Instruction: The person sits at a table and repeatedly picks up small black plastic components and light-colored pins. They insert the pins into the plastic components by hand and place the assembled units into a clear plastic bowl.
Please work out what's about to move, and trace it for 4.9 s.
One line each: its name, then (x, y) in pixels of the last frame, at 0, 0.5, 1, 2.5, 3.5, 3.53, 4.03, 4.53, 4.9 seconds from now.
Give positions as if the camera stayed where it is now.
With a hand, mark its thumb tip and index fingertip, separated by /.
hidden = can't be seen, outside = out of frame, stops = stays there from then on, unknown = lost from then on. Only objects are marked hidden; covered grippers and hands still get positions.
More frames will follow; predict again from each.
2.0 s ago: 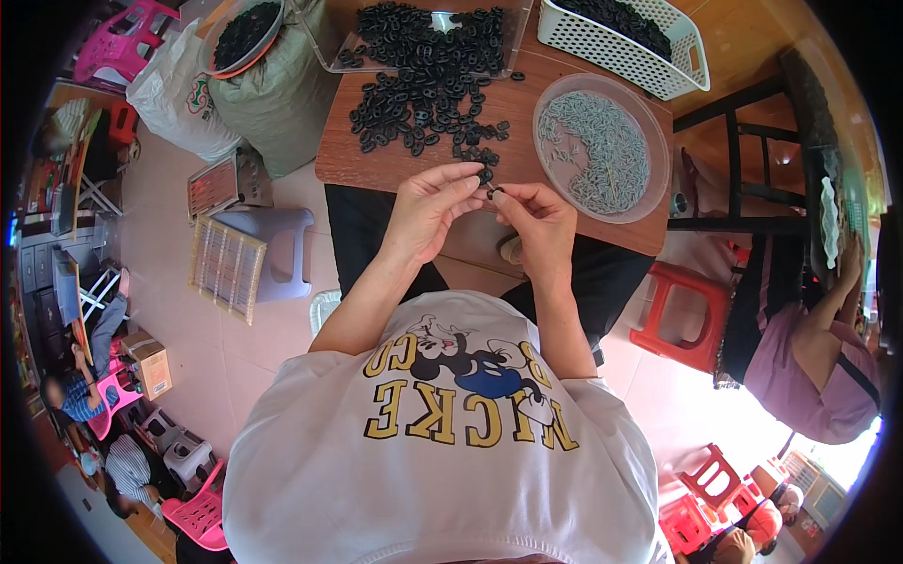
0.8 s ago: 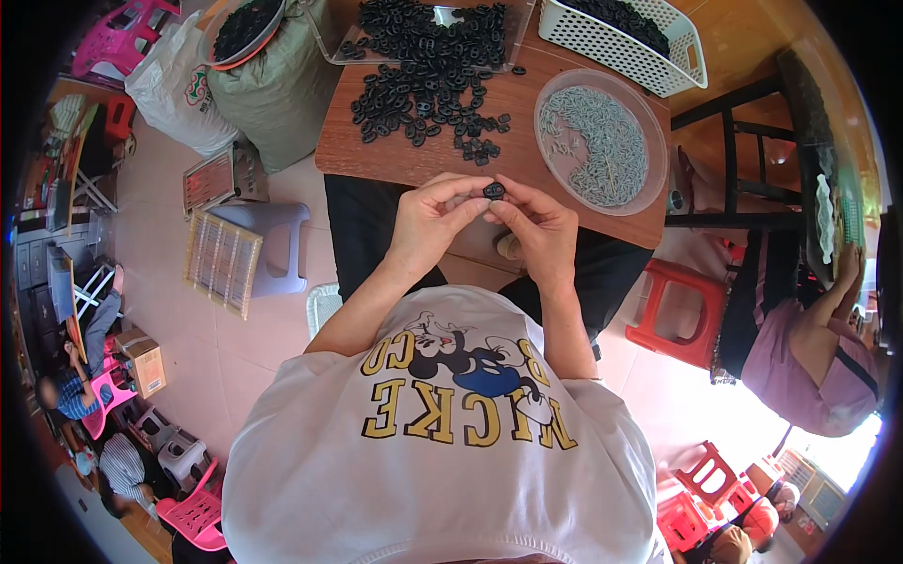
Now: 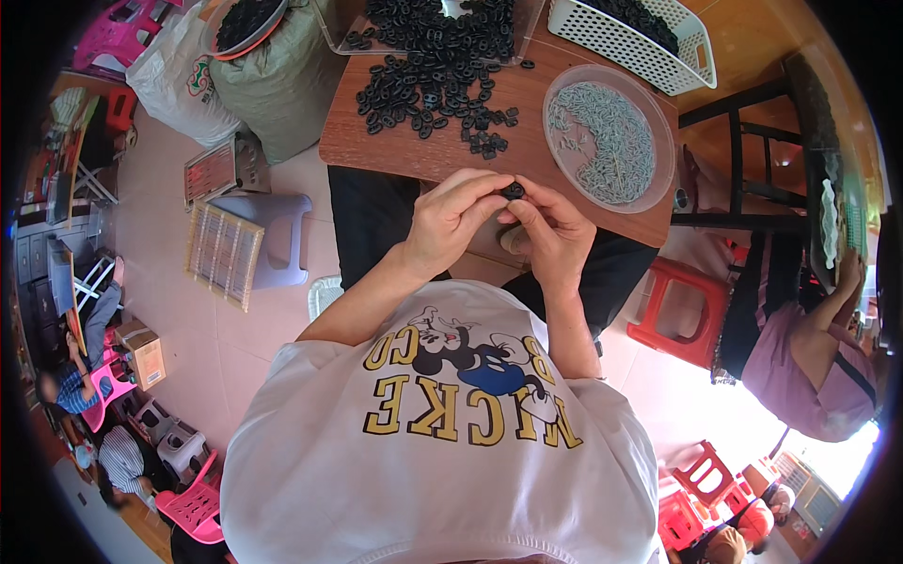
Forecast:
small black plastic component: (512, 193) (520, 178) (708, 104) hidden hidden hidden hidden hidden hidden
small black plastic component: (514, 189) (520, 175) (708, 102) hidden hidden hidden hidden hidden hidden
small black plastic component: hidden hidden hidden (508, 152) (544, 227) stops
left hand: (499, 202)/(504, 178) (505, 188)/(512, 163) (456, 192)/(464, 171) (474, 180)/(481, 168) (562, 120)/(560, 114) (561, 120)/(560, 114) (572, 111)/(573, 109) (558, 109)/(563, 104) (557, 118)/(561, 114)
right hand: (515, 206)/(518, 181) (521, 191)/(527, 166) (703, 106)/(722, 97) (514, 162)/(516, 149) (547, 233)/(542, 221) stops

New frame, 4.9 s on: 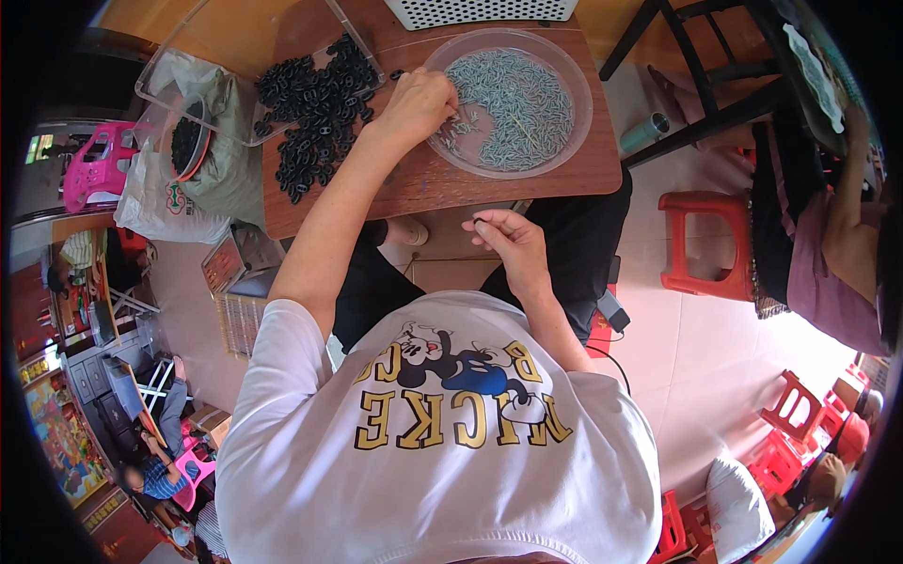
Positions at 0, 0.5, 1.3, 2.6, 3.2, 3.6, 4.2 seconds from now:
small black plastic component: (478, 221) (477, 221) (477, 210) (399, 195) (404, 199) (404, 194) (409, 212)
left hand: (449, 109)/(451, 103) (457, 106)/(459, 99) (441, 100)/(446, 97) (379, 199)/(381, 188) (388, 206)/(389, 178) (382, 197)/(386, 177) (394, 210)/(393, 181)
right hand: (480, 227)/(475, 215) (478, 227)/(473, 215) (479, 219)/(475, 210) (404, 200)/(405, 190) (406, 207)/(409, 199) (409, 201)/(413, 193) (410, 217)/(415, 211)

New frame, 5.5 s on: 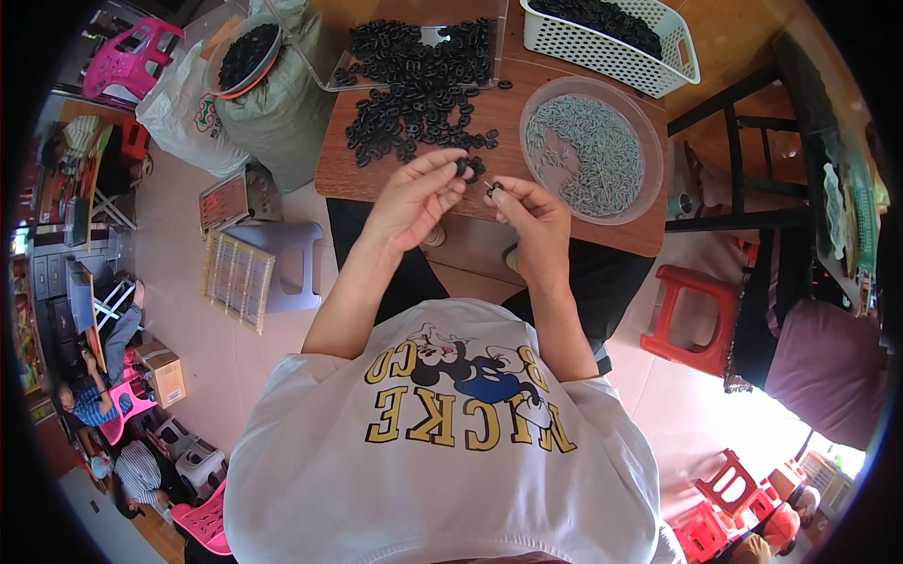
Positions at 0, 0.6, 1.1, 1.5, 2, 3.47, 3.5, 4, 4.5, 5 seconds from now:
small black plastic component: (495, 188) (487, 189) (487, 190) (479, 195) (476, 199) (472, 199) (472, 199) (474, 194) hidden hidden
small black plastic component: (463, 168) (468, 177) (465, 181) (463, 186) (473, 193) (471, 194) (471, 195) (474, 190) hidden hidden
left hand: (447, 167)/(458, 154) (457, 179)/(467, 166) (451, 183)/(459, 168) (450, 184)/(457, 161) (463, 196)/(467, 179) (460, 212)/(466, 185) (460, 212)/(467, 185) (463, 213)/(458, 176) (413, 220)/(408, 193) (428, 226)/(431, 205)
right hand: (497, 197)/(495, 177) (489, 197)/(488, 184) (488, 197)/(489, 187) (482, 202)/(483, 193) (481, 207)/(483, 193) (474, 210)/(476, 184) (475, 210)/(477, 184) (481, 202)/(484, 178) (605, 53)/(616, 41) (487, 174)/(490, 162)

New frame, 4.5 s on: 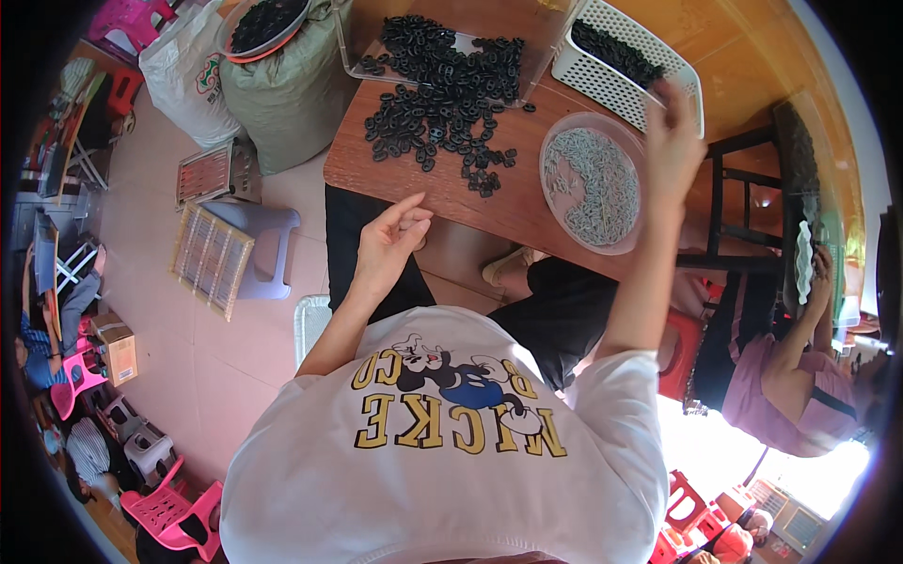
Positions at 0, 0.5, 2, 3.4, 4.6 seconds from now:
left hand: (426, 224)/(425, 195) (439, 232)/(444, 211) (558, 173)/(563, 170) (570, 182)/(572, 180) (567, 165)/(572, 163)
right hand: (644, 107)/(656, 98) (504, 191)/(508, 180) (550, 277)/(547, 263) (555, 271)/(553, 258) (553, 269)/(552, 254)

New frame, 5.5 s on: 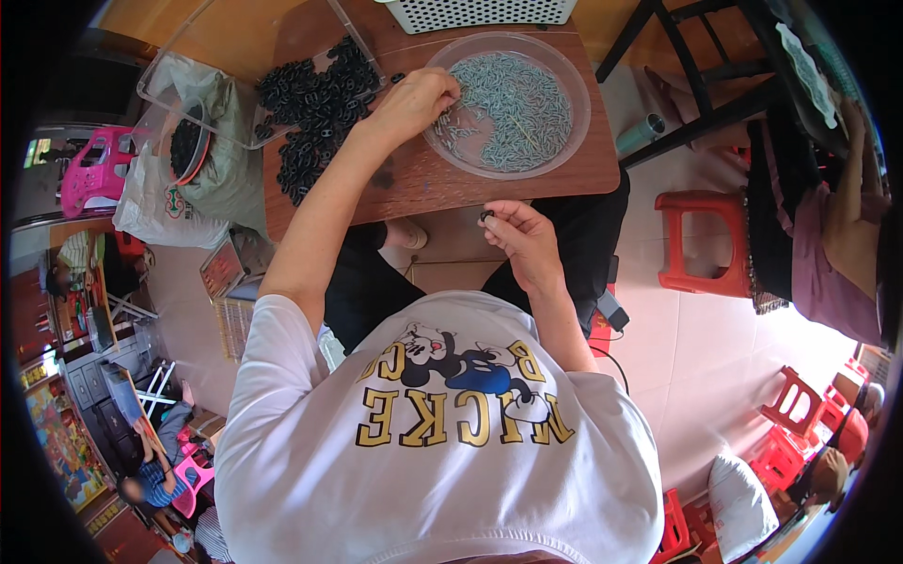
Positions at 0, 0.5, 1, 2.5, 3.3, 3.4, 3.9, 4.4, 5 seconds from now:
small black plastic component: (487, 214) (487, 215) (491, 201) (383, 242) (396, 228) (400, 227) (393, 219) (392, 214) (399, 218)
left hand: (449, 101)/(454, 94) (462, 122)/(468, 116) (463, 121)/(470, 114) (364, 240)/(364, 229) (380, 227)/(381, 216) (384, 226)/(384, 214) (381, 221)/(384, 208) (376, 216)/(381, 209) (385, 221)/(386, 207)
right hand: (490, 221)/(488, 207) (491, 222)/(489, 207) (495, 206)/(493, 194) (389, 246)/(391, 218) (405, 231)/(407, 204) (407, 229)/(410, 203) (399, 222)/(401, 199) (397, 218)/(398, 212) (399, 224)/(401, 218)

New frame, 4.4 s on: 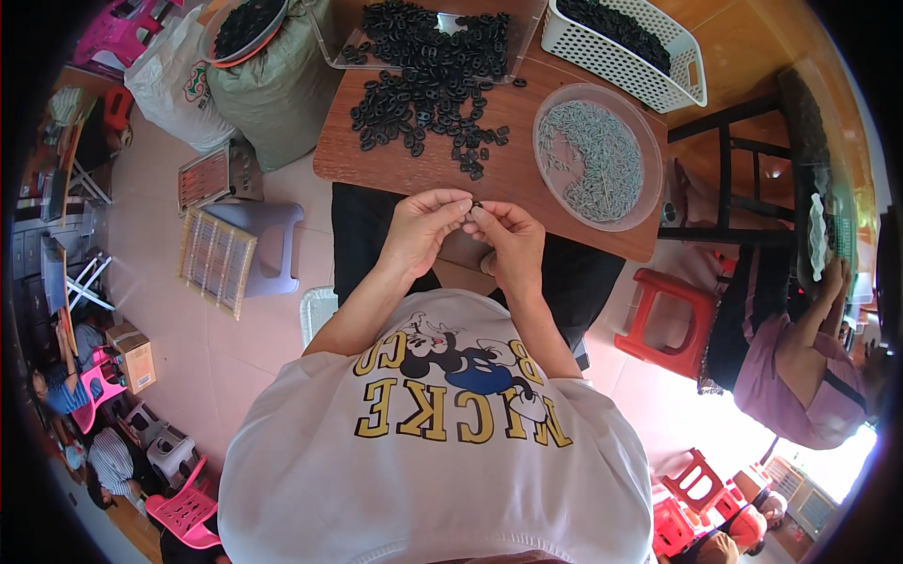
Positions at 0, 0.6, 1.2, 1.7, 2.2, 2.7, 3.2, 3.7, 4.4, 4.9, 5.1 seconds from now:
small black plastic component: hidden hidden hidden hidden (473, 183) (469, 181) (474, 189) (475, 192) (477, 196) (473, 201) (475, 203)
left hand: (463, 202)/(468, 197) (463, 210)/(464, 195) (419, 154)/(414, 139) (405, 155)/(412, 141) (455, 180)/(459, 173) (458, 182)/(465, 169) (463, 194)/(470, 179) (469, 202)/(476, 182) (461, 194)/(465, 186) (459, 201)/(464, 191) (461, 206)/(467, 195)

